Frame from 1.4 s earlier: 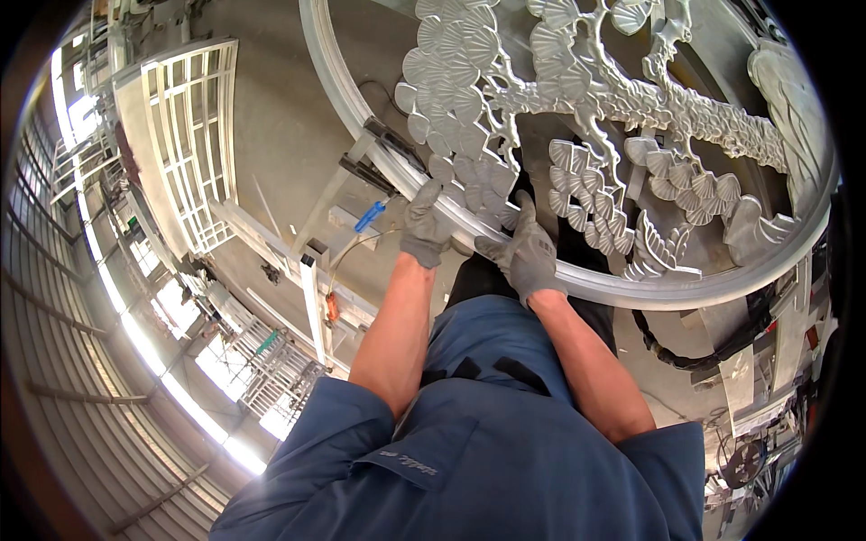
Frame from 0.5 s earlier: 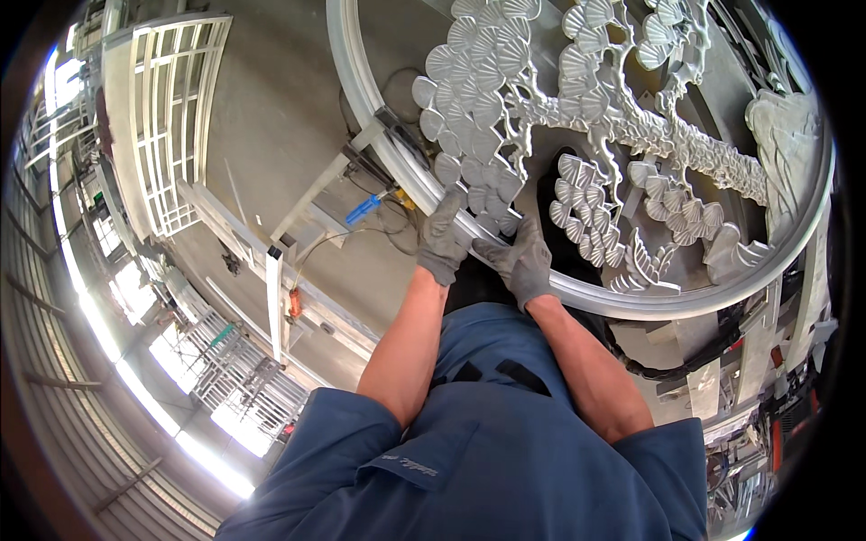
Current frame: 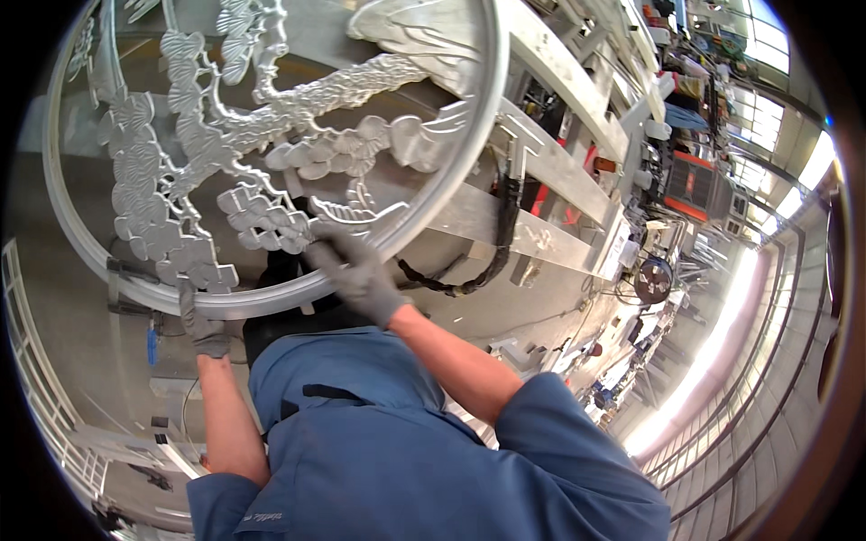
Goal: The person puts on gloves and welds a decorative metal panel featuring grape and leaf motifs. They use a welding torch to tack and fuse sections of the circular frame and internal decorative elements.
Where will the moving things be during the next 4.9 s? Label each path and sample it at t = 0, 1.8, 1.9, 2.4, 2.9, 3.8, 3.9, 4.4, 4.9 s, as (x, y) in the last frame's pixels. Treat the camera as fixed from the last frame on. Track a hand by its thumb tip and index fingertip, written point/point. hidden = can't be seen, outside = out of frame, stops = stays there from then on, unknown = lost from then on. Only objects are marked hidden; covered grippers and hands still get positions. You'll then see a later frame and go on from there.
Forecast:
silver handheld welding torch: (518, 138) (238, 305) (199, 362) (172, 310) (173, 296) (192, 296) (194, 294) stops
left hand: (183, 287)/(191, 271) (202, 286)/(209, 272) (203, 287)/(208, 273) (205, 286)/(209, 268) (205, 287)/(212, 277) (211, 292)/(215, 277) (207, 292)/(214, 276) (209, 289)/(214, 274) (212, 287)/(216, 272)
right hand: (319, 253)/(319, 233) (315, 315)/(290, 294) (282, 372)/(253, 337) (232, 319)/(225, 305) (215, 305)/(221, 301) (235, 306)/(234, 293) (235, 302)/(236, 290) (232, 301)/(236, 290) (240, 303)/(244, 290)

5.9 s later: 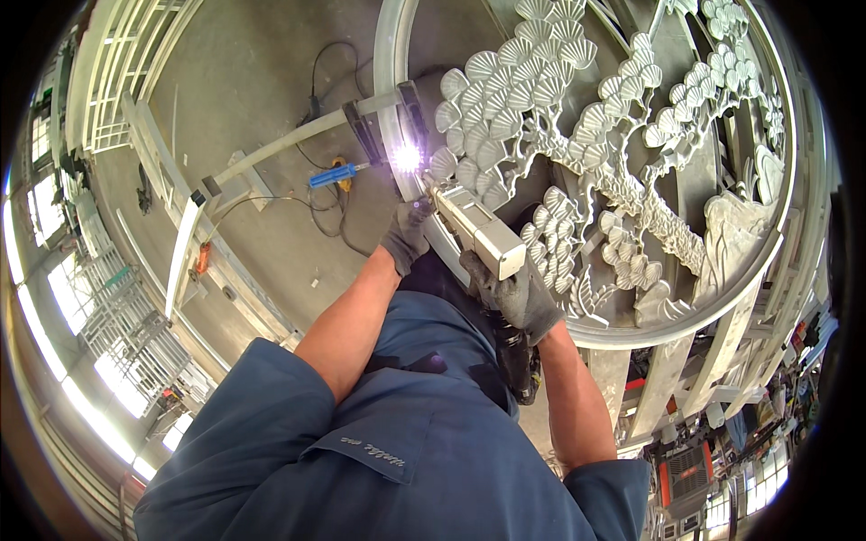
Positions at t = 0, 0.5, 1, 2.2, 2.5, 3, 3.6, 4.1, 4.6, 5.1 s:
silver handheld welding torch: (479, 231) (489, 243) (485, 213) (479, 219) (478, 222) (479, 225) (480, 228) (481, 232) (490, 227) (489, 222)
left hand: (428, 194)/(445, 190) (433, 199)/(442, 193) (436, 229)/(449, 203) (439, 199)/(447, 189) (437, 202)/(449, 194) (435, 199)/(446, 191) (431, 195)/(446, 194) (426, 195)/(446, 193) (432, 200)/(438, 196) (441, 215)/(446, 205)
right hand: (471, 263)/(475, 249) (479, 270)/(480, 261) (472, 240)/(468, 241) (472, 256)/(474, 251) (468, 254)/(474, 249) (474, 265)/(478, 252) (473, 256)/(478, 244) (471, 262)/(477, 247) (476, 253)/(478, 248) (472, 246)/(474, 248)

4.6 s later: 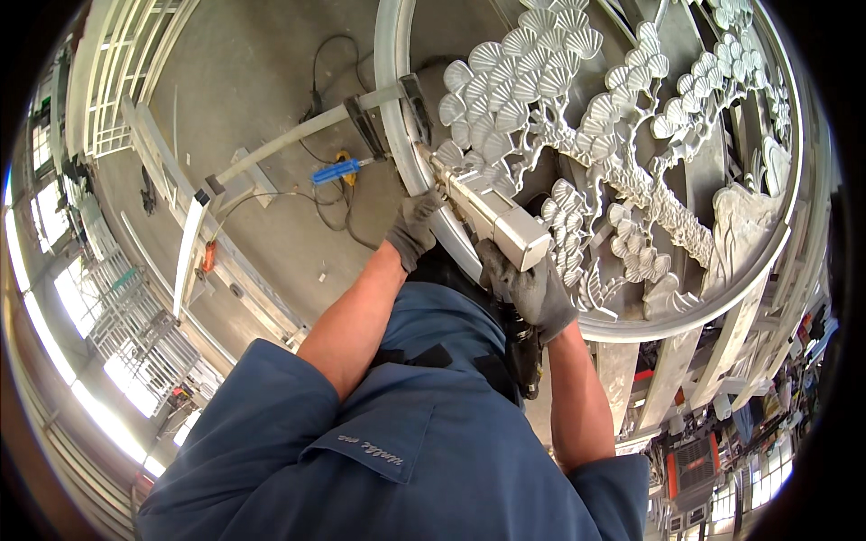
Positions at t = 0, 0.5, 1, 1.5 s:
left hand: (438, 193)/(444, 189) (448, 208)/(453, 198) (438, 188)/(448, 184) (437, 194)/(448, 179)

